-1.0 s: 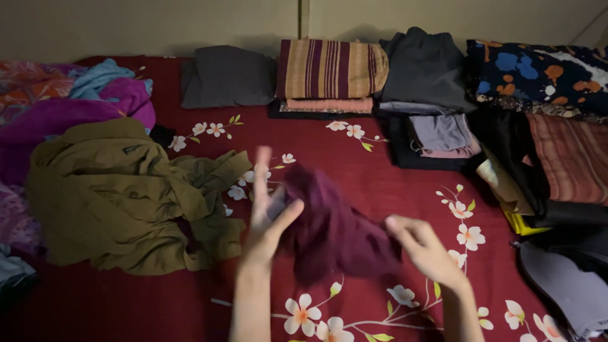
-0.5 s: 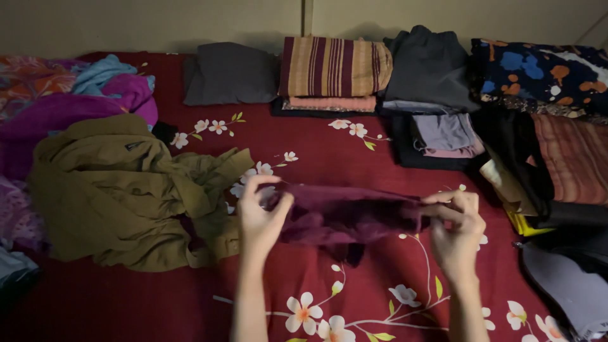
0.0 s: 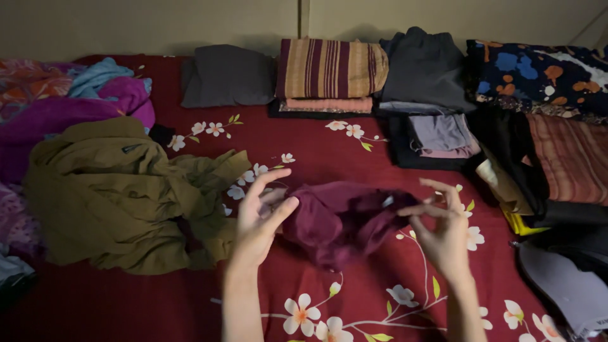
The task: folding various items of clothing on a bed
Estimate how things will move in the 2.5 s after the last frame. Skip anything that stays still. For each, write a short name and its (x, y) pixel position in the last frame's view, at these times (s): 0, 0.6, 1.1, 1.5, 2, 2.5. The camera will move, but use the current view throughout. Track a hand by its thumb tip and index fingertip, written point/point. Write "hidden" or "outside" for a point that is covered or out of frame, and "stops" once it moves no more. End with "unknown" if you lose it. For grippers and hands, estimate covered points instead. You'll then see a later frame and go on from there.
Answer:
maroon underwear: (344, 220) (357, 210) (350, 245) (342, 231) stops
left hand: (297, 203)/(289, 176) (273, 198)/(256, 201) (268, 196)/(261, 190) (277, 198)/(279, 177) (331, 211)/(317, 186) (329, 210)/(316, 186)
right hand: (411, 218)/(403, 206) (445, 208)/(459, 199) (436, 203)/(437, 200) (414, 212)/(403, 193) (332, 241)/(346, 204) (342, 231)/(344, 202)

